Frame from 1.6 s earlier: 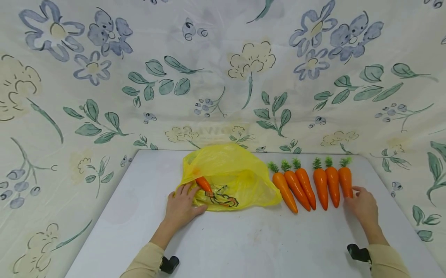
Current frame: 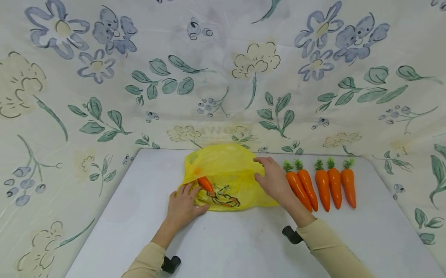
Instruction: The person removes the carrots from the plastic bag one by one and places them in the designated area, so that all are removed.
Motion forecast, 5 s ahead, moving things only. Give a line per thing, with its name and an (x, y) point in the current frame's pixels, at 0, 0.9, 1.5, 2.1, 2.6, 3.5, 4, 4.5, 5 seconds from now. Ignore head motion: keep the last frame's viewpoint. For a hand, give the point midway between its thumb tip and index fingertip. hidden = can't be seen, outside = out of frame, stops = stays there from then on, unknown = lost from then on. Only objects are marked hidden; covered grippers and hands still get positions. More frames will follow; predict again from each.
orange carrot with green top: (204, 182) (204, 182) (205, 182) (214, 181) (223, 183) (227, 185) (232, 192) (236, 197) (235, 199)
right hand: (243, 167) (199, 183) (201, 186) (211, 182) (223, 189) (227, 192) (233, 199) (238, 203) (239, 204)

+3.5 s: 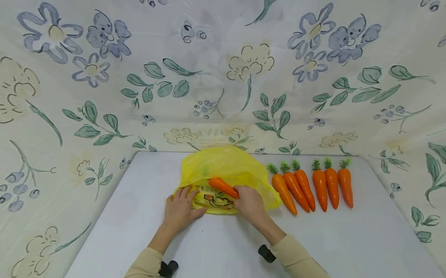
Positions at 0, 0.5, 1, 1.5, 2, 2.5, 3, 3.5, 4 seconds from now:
orange carrot with green top: (224, 187) (229, 194) (233, 199) (232, 200) (244, 181) (292, 163) (342, 163) (366, 177) (354, 184)
right hand: (224, 194) (230, 201) (235, 205) (236, 205) (249, 190) (294, 174) (339, 177) (359, 191) (349, 197)

